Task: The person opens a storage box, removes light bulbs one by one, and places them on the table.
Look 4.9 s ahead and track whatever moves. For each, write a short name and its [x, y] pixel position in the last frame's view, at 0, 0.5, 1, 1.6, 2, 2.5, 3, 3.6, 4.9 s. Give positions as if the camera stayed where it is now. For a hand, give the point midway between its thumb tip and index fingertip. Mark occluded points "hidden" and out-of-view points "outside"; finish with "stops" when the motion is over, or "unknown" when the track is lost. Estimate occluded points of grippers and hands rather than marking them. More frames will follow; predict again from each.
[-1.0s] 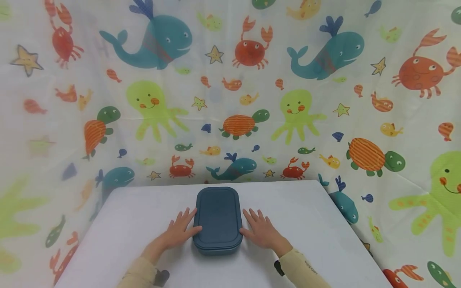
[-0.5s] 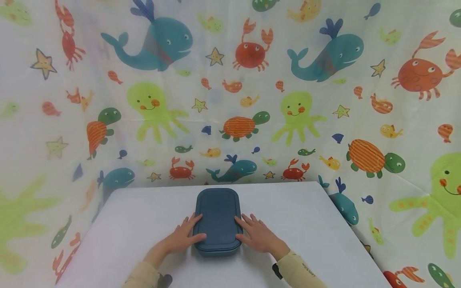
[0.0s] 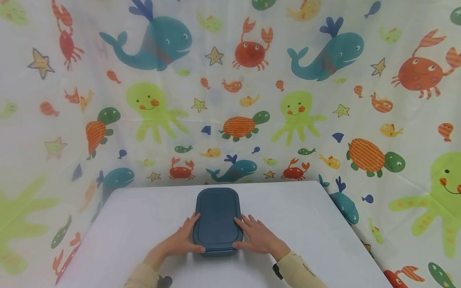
dark blue box lid: [218, 218] [217, 217] [217, 217] [203, 218] [190, 223] [177, 226] [163, 224] [153, 228] [155, 234]

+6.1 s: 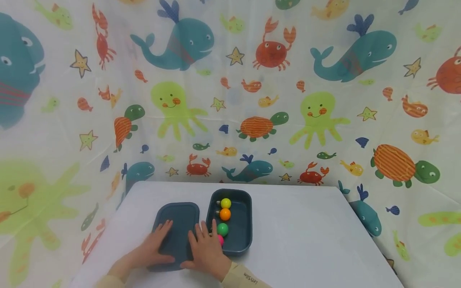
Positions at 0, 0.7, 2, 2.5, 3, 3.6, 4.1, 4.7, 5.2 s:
left hand: [168, 240] [199, 228] [207, 231] stops
right hand: [180, 250] [205, 227] [231, 206] [231, 201] [231, 201] [230, 197] [228, 198] stops

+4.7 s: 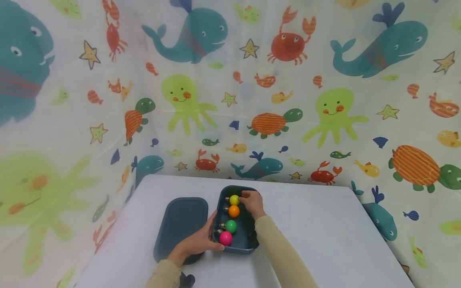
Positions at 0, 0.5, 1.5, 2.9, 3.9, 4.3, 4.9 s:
yellow light bulb: [233, 200] [234, 200] [234, 200] [242, 197] [271, 194] [285, 197] [294, 200]
right hand: [237, 196] [236, 197] [234, 199] [240, 197] [271, 194] [285, 197] [294, 201]

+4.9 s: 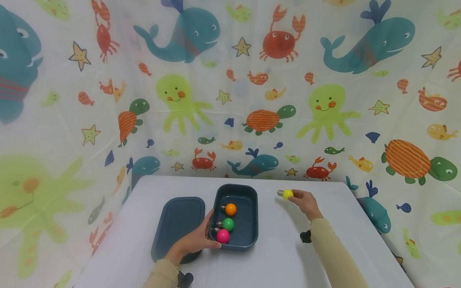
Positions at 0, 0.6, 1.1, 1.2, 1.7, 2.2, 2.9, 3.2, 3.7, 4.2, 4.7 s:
yellow light bulb: [287, 194] [289, 199] stops
right hand: [287, 196] [289, 200] [289, 205] [290, 205] [289, 203] [289, 194] [271, 184] [258, 184] [242, 188] [232, 191] [230, 195]

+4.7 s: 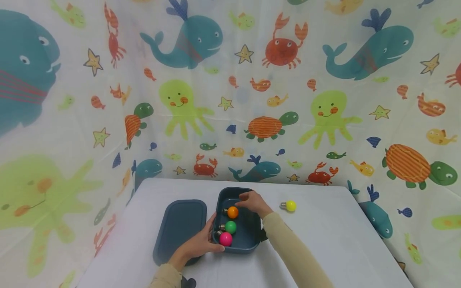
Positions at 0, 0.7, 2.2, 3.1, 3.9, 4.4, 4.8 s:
orange light bulb: [232, 212] [232, 211] [239, 198] [261, 193] [288, 206] [288, 213] [288, 214]
right hand: [233, 201] [231, 208] [237, 198] [260, 193] [288, 207] [288, 215] [288, 216]

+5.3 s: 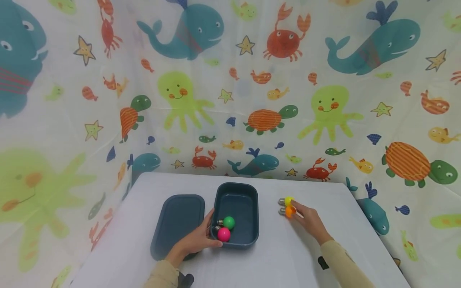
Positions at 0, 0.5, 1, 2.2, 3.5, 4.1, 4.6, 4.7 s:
right hand: [288, 209] [274, 198] [261, 197] [240, 201] [228, 213] [227, 217] [228, 224] [228, 224]

